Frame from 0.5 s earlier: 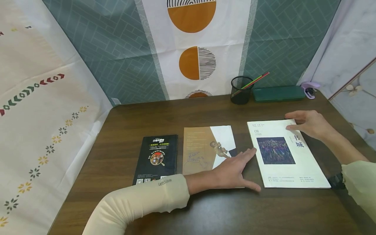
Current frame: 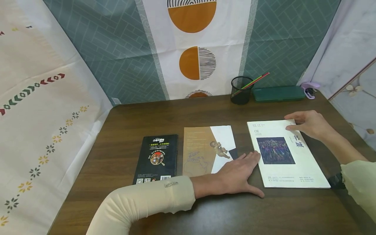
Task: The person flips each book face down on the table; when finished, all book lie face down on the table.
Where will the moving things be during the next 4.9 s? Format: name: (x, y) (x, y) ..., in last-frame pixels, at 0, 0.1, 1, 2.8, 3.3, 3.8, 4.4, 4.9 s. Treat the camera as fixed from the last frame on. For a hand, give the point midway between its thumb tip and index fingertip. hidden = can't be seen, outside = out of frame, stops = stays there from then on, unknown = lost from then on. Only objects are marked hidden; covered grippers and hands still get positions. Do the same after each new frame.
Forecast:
white and pale green magazine: (284, 152) (284, 152) (284, 155) (287, 123) (277, 113) (261, 103) (252, 110) (253, 123)
left hand: (261, 174) (263, 174) (262, 176) (248, 118) (239, 106) (216, 102) (206, 125) (215, 150)
right hand: (285, 123) (285, 123) (286, 125) (295, 125) (293, 119) (297, 108) (295, 97) (285, 91)

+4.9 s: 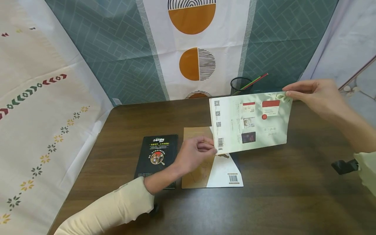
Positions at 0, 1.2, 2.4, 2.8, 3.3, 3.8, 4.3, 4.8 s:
white and pale green magazine: (251, 122) (258, 140) (255, 144) stops
left hand: (214, 149) (249, 176) (248, 185) (246, 183) (230, 157) (223, 145) stops
right hand: (283, 92) (260, 100) (254, 108) (259, 111) (267, 126) (275, 136) (281, 139) (282, 139)

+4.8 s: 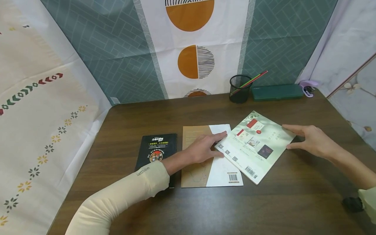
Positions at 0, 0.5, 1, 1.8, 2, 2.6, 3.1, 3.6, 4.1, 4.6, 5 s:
white and pale green magazine: (256, 144) (258, 147) (258, 147) (262, 147) (264, 147) (267, 147) stops
left hand: (224, 145) (227, 149) (228, 155) (235, 161) (237, 163) (242, 170) (245, 171) (247, 172) (248, 175) stops
right hand: (282, 137) (283, 134) (284, 133) (284, 128) (283, 126) (283, 124) (281, 122) stops

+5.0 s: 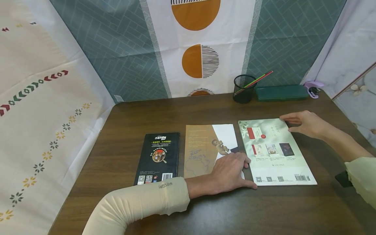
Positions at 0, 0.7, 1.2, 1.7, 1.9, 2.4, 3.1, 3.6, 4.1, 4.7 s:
small black book: (158, 159) (158, 159) (158, 159) (158, 159) (158, 159) (158, 159) (163, 159) (166, 159) stops
left hand: (251, 177) (243, 160) (205, 136) (177, 144) (170, 147) (163, 153) (169, 156) (173, 157) (173, 157) unknown
right hand: (284, 124) (272, 123) (258, 123) (256, 137) (258, 143) (261, 147) (257, 153) (252, 154) stops

